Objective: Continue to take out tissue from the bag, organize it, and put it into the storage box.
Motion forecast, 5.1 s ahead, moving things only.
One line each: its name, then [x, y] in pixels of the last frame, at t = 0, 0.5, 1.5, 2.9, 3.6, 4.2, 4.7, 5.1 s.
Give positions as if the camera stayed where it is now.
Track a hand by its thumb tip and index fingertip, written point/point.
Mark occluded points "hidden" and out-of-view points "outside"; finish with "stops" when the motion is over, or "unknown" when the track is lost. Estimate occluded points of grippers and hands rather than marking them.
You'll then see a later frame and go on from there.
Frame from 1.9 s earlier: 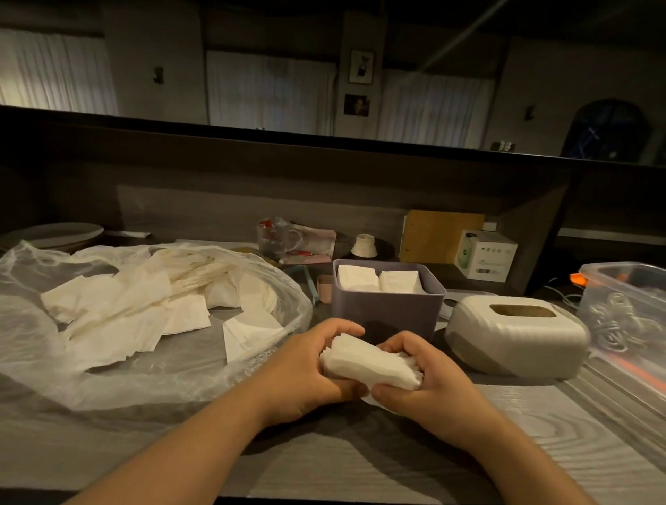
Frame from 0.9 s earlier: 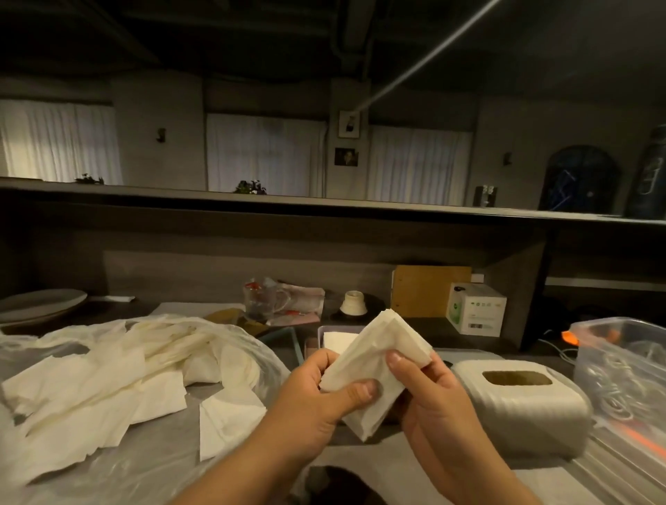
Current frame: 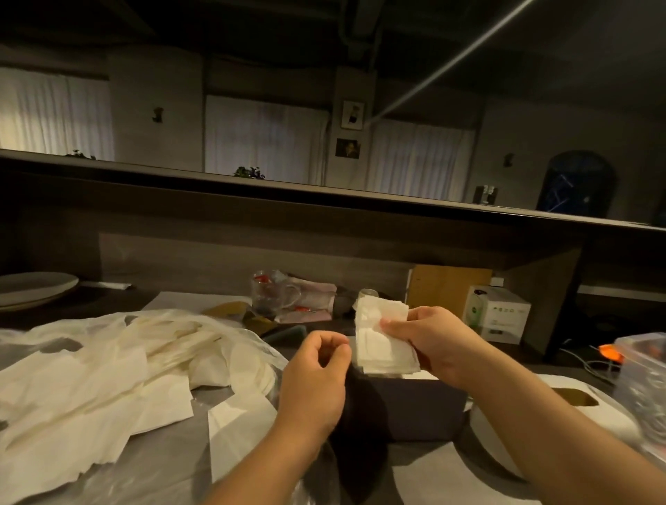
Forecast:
stack of folded white tissues: [383, 336] [367, 339] [376, 348] stops
small bundle of white tissues: hidden hidden hidden [232, 360] [251, 357] [235, 391] [207, 424] [207, 427]
left hand: [341, 336]/[344, 337] [370, 348]/[367, 351] [259, 357]/[256, 378] [211, 374]/[201, 337] [222, 339]/[227, 342] [239, 350]/[270, 344] [232, 412]/[264, 416] [234, 414]/[264, 414]
right hand: [377, 323]/[389, 322] [365, 346]/[364, 335] [300, 341]/[288, 334] [238, 386]/[252, 363] [263, 344]/[255, 341] [249, 359]/[244, 356] [227, 382]/[218, 372] [230, 379]/[236, 384]

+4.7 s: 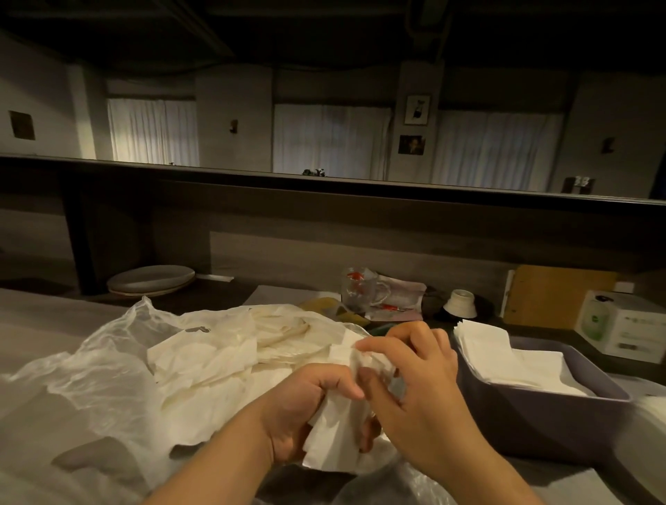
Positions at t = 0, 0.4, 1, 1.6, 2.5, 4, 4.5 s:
small bundle of white tissues: [341, 406] [338, 410] [344, 404] [354, 399] [356, 394] [366, 382] [364, 408]
left hand: [367, 397]/[394, 406] [369, 400]/[389, 404] [372, 403]/[389, 401] [380, 409]/[388, 396] [369, 338]/[404, 370] [349, 338]/[376, 353] [382, 373]/[396, 379]
right hand: [351, 369]/[348, 358] [353, 367]/[360, 372] [350, 368]/[355, 366] [367, 354]/[371, 353] [376, 352]/[378, 350] [388, 341]/[388, 338] [374, 349]/[368, 351]

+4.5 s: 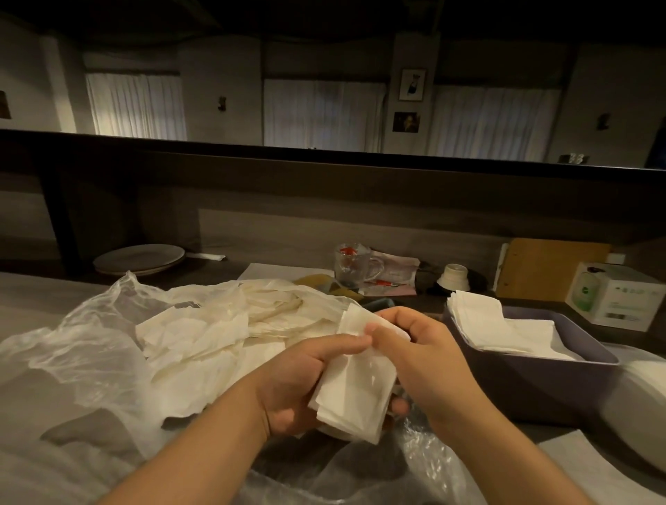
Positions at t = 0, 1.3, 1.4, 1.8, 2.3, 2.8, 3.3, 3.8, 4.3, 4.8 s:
small bundle of white tissues: [357, 377] [345, 359] [345, 367] [336, 367] [340, 381] [338, 356] [345, 375] [358, 376] [346, 378] [313, 331]
left hand: [376, 342]/[389, 348] [370, 364]/[392, 348] [369, 375]/[395, 365] [359, 378]/[389, 366] [351, 411]/[381, 389] [353, 382]/[387, 362] [356, 411]/[381, 388] [358, 415]/[380, 390] [365, 404]/[400, 389] [327, 305]/[359, 301]
right hand: [368, 320]/[361, 322] [368, 331]/[372, 294] [353, 343]/[357, 302] [348, 344]/[362, 337] [341, 359]/[344, 346] [350, 348]/[363, 334] [345, 355]/[346, 352] [355, 332]/[351, 342] [350, 355]/[344, 341] [388, 302]/[382, 296]

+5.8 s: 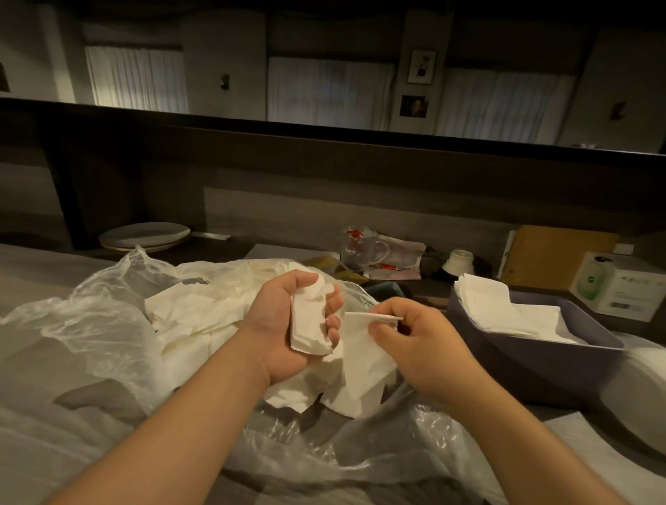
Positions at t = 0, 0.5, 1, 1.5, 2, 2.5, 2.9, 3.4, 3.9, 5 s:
small bundle of white tissues: [311, 315] [346, 335] [299, 301] [292, 302] [291, 301] [291, 300] [295, 297] [335, 334] [333, 338] [319, 314]
white tissue sheet: [366, 350] [357, 335] hidden hidden hidden hidden hidden hidden hidden hidden
white tissue sheet: hidden hidden [307, 376] [307, 376] [296, 380] [303, 358] [335, 357] [401, 368] [380, 355] [368, 343]
left hand: [322, 283]/[343, 290] [344, 274]/[393, 309] [309, 265]/[331, 267] [299, 265]/[320, 269] [298, 265]/[320, 268] [298, 265]/[319, 269] [309, 267]/[322, 267] [355, 301]/[379, 312] [375, 358]/[383, 330] [346, 287]/[373, 290]
right hand: [370, 322]/[361, 325] [376, 296]/[369, 297] [359, 337]/[359, 333] [316, 350]/[336, 338] [305, 380]/[306, 375] [294, 388]/[287, 363] [339, 342]/[331, 340] [403, 336]/[376, 325] [400, 282]/[393, 289] [384, 303]/[382, 295]

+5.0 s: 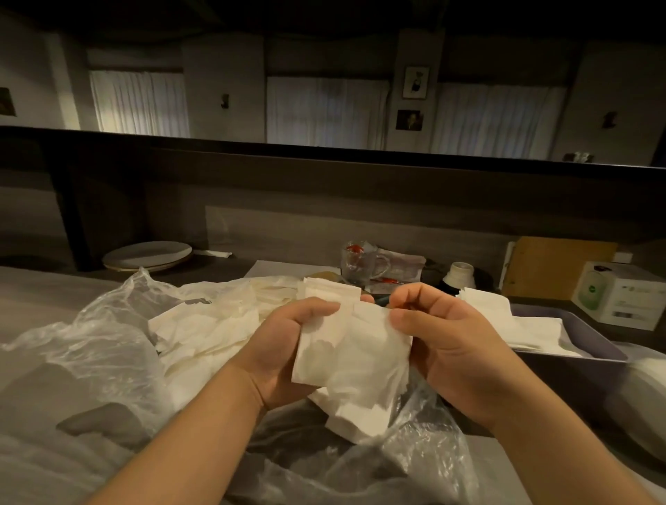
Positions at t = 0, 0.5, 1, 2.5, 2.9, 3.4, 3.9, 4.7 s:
small bundle of white tissues: [322, 331] [340, 351] [349, 364] [295, 309] [344, 350] [311, 322] [313, 329] [343, 362]
white tissue sheet: [370, 359] [368, 362] [354, 368] hidden hidden hidden hidden hidden
white tissue sheet: [354, 422] [354, 422] [354, 422] [354, 422] [354, 422] [354, 422] [364, 396] [348, 384]
left hand: [347, 304]/[374, 306] [364, 321]/[372, 317] [373, 307]/[399, 337] [314, 300]/[322, 280] [344, 285]/[383, 318] [330, 311]/[340, 293] [328, 316]/[338, 302] [351, 293]/[390, 336]
right hand: [385, 319]/[382, 311] [372, 324]/[368, 340] [366, 326]/[367, 319] [361, 337]/[352, 337] [359, 318]/[355, 315] [370, 357]/[368, 336] [363, 387]/[360, 364] [366, 327]/[362, 312]

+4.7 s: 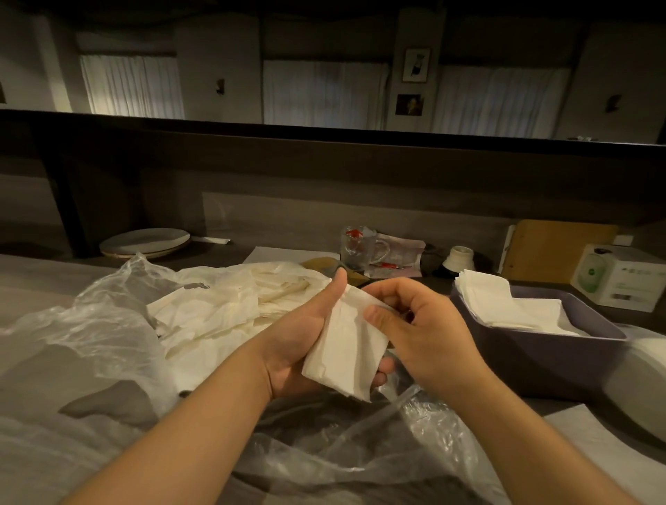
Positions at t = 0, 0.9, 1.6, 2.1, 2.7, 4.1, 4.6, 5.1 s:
small bundle of white tissues: [343, 343] [292, 296] [291, 295] [324, 318] [333, 319] [341, 337] [295, 299] [294, 302]
white tissue sheet: hidden [321, 341] [341, 325] [379, 332] [336, 321] hidden hidden hidden
few folded white tissues: hidden hidden [325, 376] [325, 376] [325, 376] [325, 376] [325, 376] [324, 361]
left hand: [352, 274]/[391, 317] [296, 262]/[316, 264] [294, 262]/[316, 265] [341, 284]/[359, 293] [340, 266]/[374, 295] [368, 318]/[387, 314] [308, 273]/[325, 272] [301, 272]/[319, 275]
right hand: [367, 309]/[363, 293] [327, 339]/[321, 324] [349, 312]/[342, 310] [378, 289]/[371, 297] [333, 329]/[338, 300] [319, 395]/[337, 256] [352, 307]/[347, 296] [334, 377]/[316, 346]

